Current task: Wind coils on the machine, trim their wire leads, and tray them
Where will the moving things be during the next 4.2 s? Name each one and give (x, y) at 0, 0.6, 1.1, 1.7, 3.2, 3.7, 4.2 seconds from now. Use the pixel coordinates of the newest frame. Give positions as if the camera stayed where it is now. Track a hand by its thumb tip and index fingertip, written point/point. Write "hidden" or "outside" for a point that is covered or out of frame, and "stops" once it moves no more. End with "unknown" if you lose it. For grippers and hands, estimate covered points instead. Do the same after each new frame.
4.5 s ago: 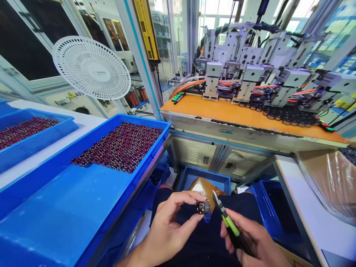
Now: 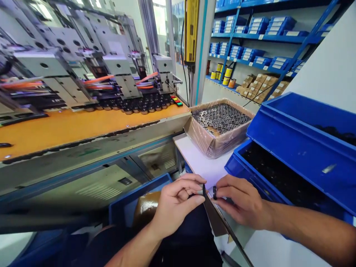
silver metal stator core: (201, 191) (206, 191) (208, 193) (209, 197) (197, 190) (197, 196) (183, 189)
black plastic end cap: (215, 193) (214, 194) (213, 194) (214, 198) (196, 186) (193, 196) (179, 190)
left hand: (205, 201)/(203, 190) (212, 204)/(209, 186) (216, 206)/(212, 184) (217, 211)/(213, 188) (199, 199)/(197, 193) (211, 217)/(204, 192) (193, 203)/(190, 182)
right hand: (216, 199)/(215, 200) (216, 201)/(214, 202) (219, 197)/(212, 193) (218, 202)/(214, 192) (279, 142)/(273, 129) unknown

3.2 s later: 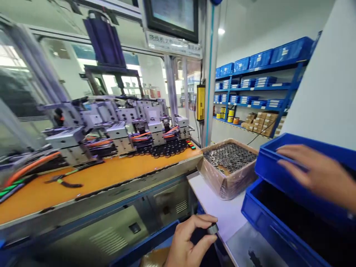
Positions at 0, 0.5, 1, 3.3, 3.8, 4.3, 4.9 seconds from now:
silver metal stator core: (212, 229) (213, 236) (201, 228) (216, 232) (219, 231) (221, 236) (223, 238)
black plastic end cap: (212, 225) (210, 236) (197, 228) (213, 231) (216, 231) (218, 236) (220, 237)
black plastic end cap: hidden hidden hidden (329, 154) (223, 230) (226, 237) (227, 241)
left hand: (215, 240)/(213, 232) (228, 259)/(219, 232) (210, 242)/(206, 221) (224, 242)/(220, 225) (229, 244)/(223, 223) (232, 256)/(225, 228) (234, 255)/(227, 229)

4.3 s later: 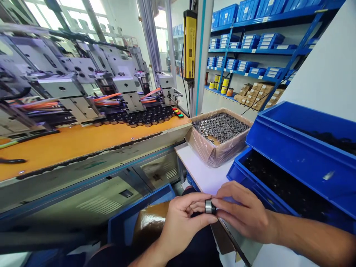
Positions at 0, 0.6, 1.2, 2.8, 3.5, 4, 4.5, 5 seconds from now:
silver metal stator core: (208, 206) (210, 208) (214, 211) (214, 204) hidden hidden hidden hidden
black plastic end cap: (214, 208) (215, 210) (215, 206) (213, 200) hidden hidden hidden hidden
left hand: (219, 222)/(214, 199) (221, 222)/(216, 199) (217, 214)/(219, 205) (216, 207)/(211, 200) (123, 126)/(121, 123) (209, 136)/(207, 134) (215, 145)/(214, 142) (225, 134)/(223, 130)
right hand: (221, 211)/(214, 204) (219, 216)/(214, 206) (226, 211)/(217, 209) (223, 207)/(213, 198) (247, 168)/(243, 165) (249, 182)/(249, 184) (254, 175)/(251, 177) (249, 179)/(253, 187)

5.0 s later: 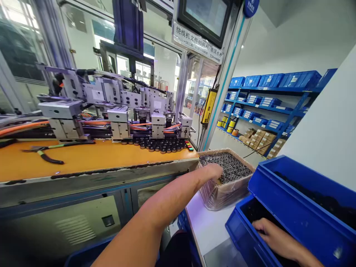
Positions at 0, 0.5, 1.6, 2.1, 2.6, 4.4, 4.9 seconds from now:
silver metal stator core: hidden (205, 218) (210, 251) (214, 253) (215, 257) (199, 249) (196, 248)
black plastic end cap: hidden (250, 210) (219, 253) (219, 256) (220, 261) (195, 246) (192, 246)
left hand: (229, 175)/(228, 171) (213, 227)/(209, 205) outside/(214, 241) outside/(218, 243) outside/(221, 250) outside/(208, 245) outside/(204, 245)
right hand: (252, 234)/(256, 246) (250, 215)/(251, 218) (221, 261)/(217, 246) (223, 260)/(218, 249) outside/(221, 253) unknown

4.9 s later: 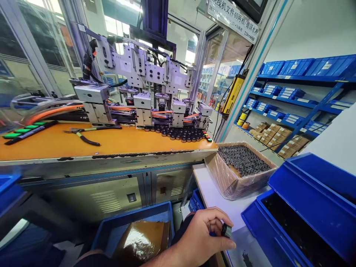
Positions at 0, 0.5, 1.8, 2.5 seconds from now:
silver metal stator core: (228, 231) (230, 221) (247, 234) (252, 236)
black plastic end cap: (224, 229) (227, 220) hidden hidden
black plastic end cap: hidden (275, 201) (256, 239) (252, 232)
left hand: (245, 254)/(235, 229) (245, 241)/(237, 219) (249, 255)/(250, 226) (255, 245)/(257, 230)

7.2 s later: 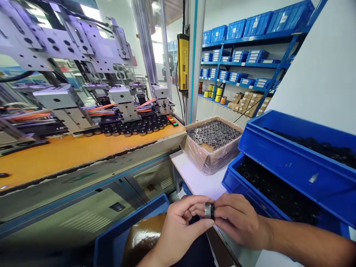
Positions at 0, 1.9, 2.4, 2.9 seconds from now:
silver metal stator core: (208, 211) (198, 217) (193, 211) (193, 203)
black plastic end cap: (212, 211) (195, 215) (190, 210) (190, 204)
left hand: (215, 224)/(212, 202) (211, 238)/(204, 207) (202, 230)/(201, 205) (205, 218)/(200, 197)

